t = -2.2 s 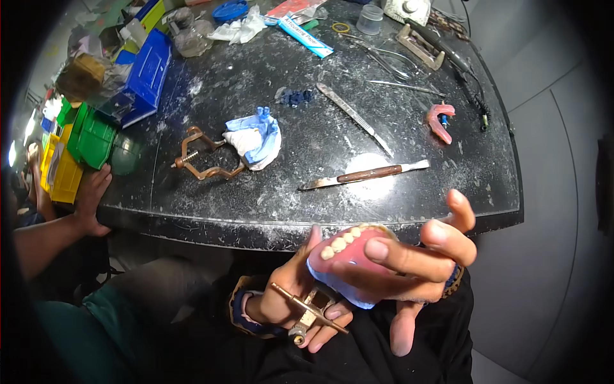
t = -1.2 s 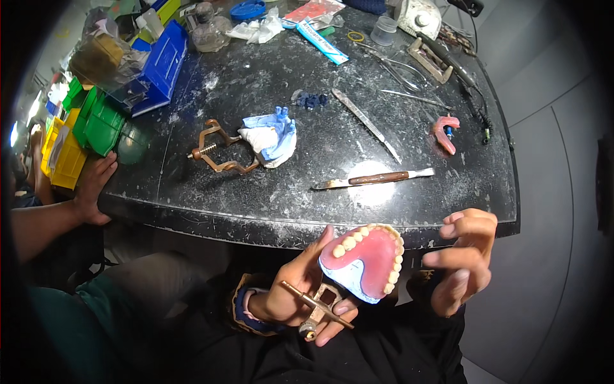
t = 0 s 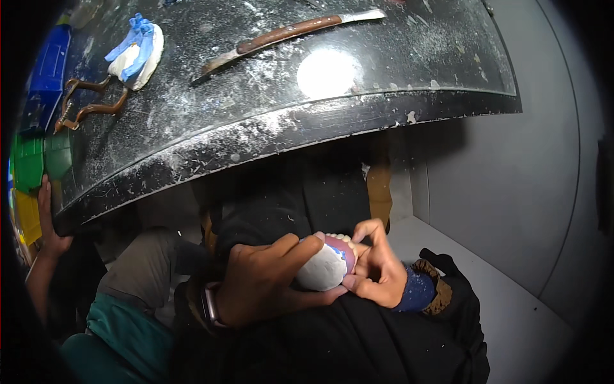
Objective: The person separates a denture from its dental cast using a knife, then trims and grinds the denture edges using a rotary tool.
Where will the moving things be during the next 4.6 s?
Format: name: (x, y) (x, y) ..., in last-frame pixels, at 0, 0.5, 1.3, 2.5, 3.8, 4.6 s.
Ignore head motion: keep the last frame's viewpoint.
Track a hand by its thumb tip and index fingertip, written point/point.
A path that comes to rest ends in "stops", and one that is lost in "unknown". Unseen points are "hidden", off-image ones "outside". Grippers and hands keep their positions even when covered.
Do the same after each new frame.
full pink denture with teeth: (343, 251) (358, 279) (366, 305) (328, 316) (306, 275) (283, 204)
blue toothless dental cast on brass hinge arm: (321, 269) (332, 287) (345, 304) (300, 311) (281, 280) (272, 221)
left hand: (328, 291)/(318, 243) (328, 304)/(329, 261) (331, 292)/(349, 271) (295, 333)/(303, 285) (306, 312)/(300, 252) (311, 242)/(267, 185)
right hand: (343, 281)/(352, 235) (369, 297)/(357, 232) (353, 286)/(331, 242) (320, 311)/(314, 286) (302, 271)/(305, 240) (294, 217)/(291, 210)

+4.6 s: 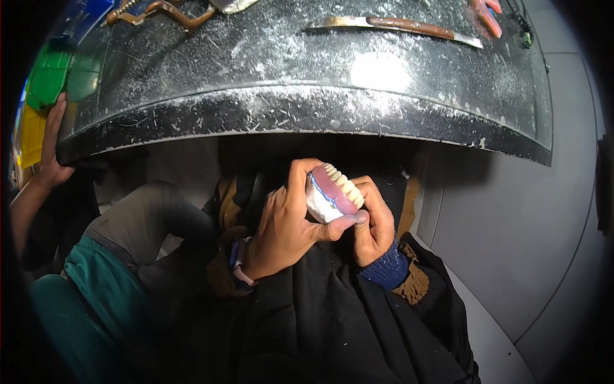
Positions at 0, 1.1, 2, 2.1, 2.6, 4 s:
full pink denture with teeth: (337, 188) (346, 111) (334, 123) (334, 122) (314, 109) (385, 93)
blue toothless dental cast on brass hinge arm: (320, 204) (362, 186) (363, 170) (363, 169) (356, 153) (414, 157)
wax knife with wooden handle: (401, 25) (549, 163) (557, 246) (556, 245) (449, 171) (463, 157)
left hand: (360, 234)/(320, 164) (228, 159)/(327, 64) (185, 186)/(296, 47) (187, 184)/(298, 47) (243, 215)/(274, 42) (443, 235)/(384, 65)
right hand: (347, 205)/(338, 196) (539, 147)/(564, 109) (519, 243)/(546, 190) (520, 245)/(545, 191) (465, 190)/(474, 148) (471, 186)/(484, 145)

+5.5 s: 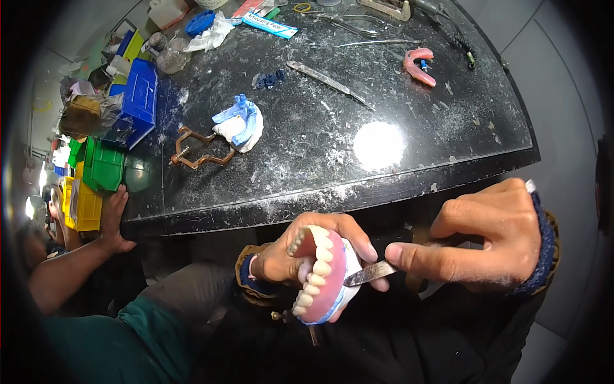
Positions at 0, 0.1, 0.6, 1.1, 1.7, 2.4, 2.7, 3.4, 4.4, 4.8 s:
full pink denture with teeth: (321, 272) (322, 263) (355, 269) (334, 273) (314, 278) (315, 263) (313, 262) (318, 256) (366, 236) (455, 152)
blue toothless dental cast on brass hinge arm: (345, 283) (345, 273) (359, 293) (346, 298) (334, 298) (337, 276) (336, 273) (340, 269) (357, 271) (356, 256)
wax knife with wooden handle: (379, 271) (377, 262) (406, 270) (395, 240) (374, 281) (366, 272) (367, 271) (372, 259) (405, 259) (483, 96)
left hand: (303, 258)/(365, 243) (315, 256)/(359, 242) (322, 235)/(389, 228) (339, 345)/(374, 243) (334, 325)/(346, 244) (348, 297)/(340, 228) (350, 292)/(336, 220) (353, 288)/(339, 218) (387, 309)/(359, 169) (390, 294)/(331, 187)
right hand: (424, 262)/(400, 249) (415, 264)/(397, 246) (393, 291)/(374, 215) (390, 262)/(393, 222) (413, 276)/(390, 263) (406, 264)/(379, 263) (400, 270)/(383, 254) (393, 265)/(384, 244) (407, 264)/(392, 237) (492, 205)/(462, 131)

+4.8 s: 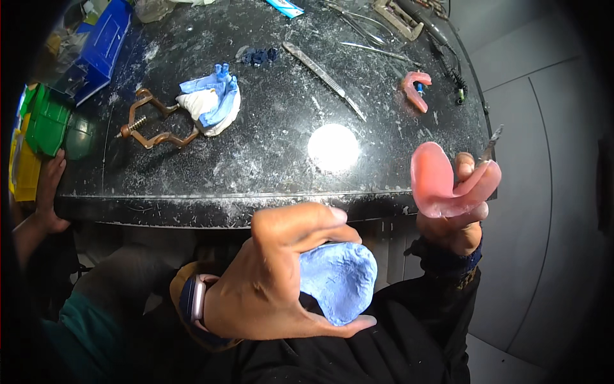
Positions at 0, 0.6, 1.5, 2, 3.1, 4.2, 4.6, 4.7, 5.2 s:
full pink denture with teeth: (449, 189) (422, 224) (397, 251) (402, 245) (400, 265) (397, 257) stops
blue toothless dental cast on brass hinge arm: (338, 280) (280, 224) (252, 147) stops
wax knife with wooden handle: (490, 147) (467, 168) (454, 195) (462, 192) (462, 214) (452, 207) (453, 208) (452, 209) (452, 213)
left hand: (361, 314)/(334, 211) (330, 259)/(276, 172) (290, 178)/(250, 90) (345, 284)/(337, 199) (349, 294)/(356, 221) (356, 291)/(350, 218) (359, 295)/(348, 221) (360, 296)/(349, 222) (369, 291)/(360, 218)
right hand: (475, 244)/(459, 170) (459, 243)/(411, 208) (433, 283)/(411, 222) (441, 271)/(409, 220) (442, 281)/(408, 244) (440, 271)/(396, 226) (466, 257)/(397, 237) (452, 268)/(393, 230) (442, 253)/(382, 226)

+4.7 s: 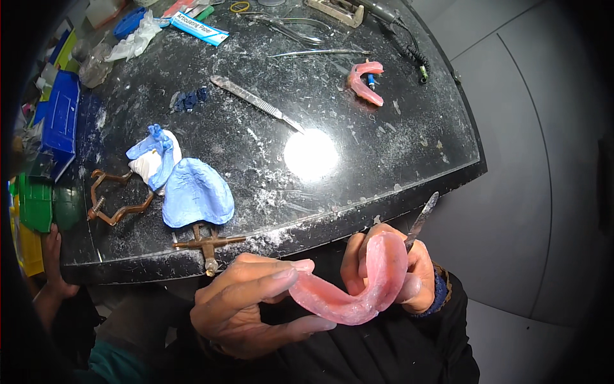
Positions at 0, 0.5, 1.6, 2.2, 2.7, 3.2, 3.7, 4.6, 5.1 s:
full pink denture with teeth: (358, 290) (352, 295) (355, 291) (364, 287) (355, 277) (354, 289) (346, 292) (84, 272) (79, 245)
wax knife with wooden handle: (417, 225) (419, 227) (424, 231) (422, 230) (419, 224) (420, 233) (418, 237) (318, 139) (297, 140)
left hand: (332, 323)/(291, 267) (338, 319)/(298, 265) (333, 325)/(286, 278) (338, 327)/(318, 308) (332, 325)/(299, 272) (327, 324)/(276, 261) (318, 327)/(263, 256) (83, 280)/(53, 249) (105, 263)/(78, 240)
right hand: (419, 295)/(354, 255) (408, 278)/(346, 249) (415, 285)/(343, 248) (409, 254)/(327, 232) (412, 253)/(331, 238) (416, 266)/(337, 246) (411, 277)/(341, 265) (333, 150)/(306, 124) (241, 206)/(257, 162)

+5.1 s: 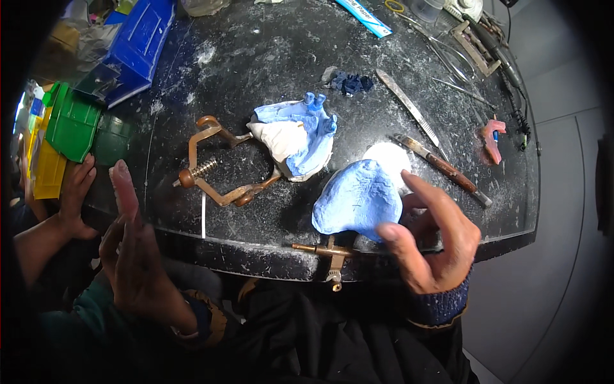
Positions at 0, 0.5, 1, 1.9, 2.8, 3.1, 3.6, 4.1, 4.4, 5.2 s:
full pink denture with teeth: (125, 192) (124, 186) (110, 217) (92, 196) hidden hidden hidden hidden hidden hidden
blue toothless dental cast on brass hinge arm: (356, 204) (358, 236) (227, 238) (129, 181) (148, 189) hidden hidden hidden hidden hidden
small pink partial denture: (490, 139) (490, 139) (490, 139) (490, 139) (490, 139) (509, 131) (530, 107) (543, 163) (534, 165) (506, 223)
dark rotary handpiece with cord: (499, 53) (499, 53) (499, 53) (499, 53) (465, 10) (487, 21) (498, 27) (559, 147) (562, 147) (577, 164)
left hand: (151, 219)/(123, 183) (145, 219)/(141, 205) (162, 214)/(108, 183) (127, 240)/(106, 226) (471, 235)/(464, 219) (511, 147)/(500, 130) (533, 126)/(537, 111) (539, 174)/(560, 148) (528, 220)/(539, 125) (490, 280)/(512, 137)
right hand: (382, 218)/(410, 179) (378, 237)/(389, 198) (241, 231)/(244, 197) (150, 228)/(150, 153) (482, 37)/(484, 14) (489, 29)/(501, 13) (506, 28)/(510, 27) (539, 187)/(553, 133) (545, 181)/(555, 132) unknown

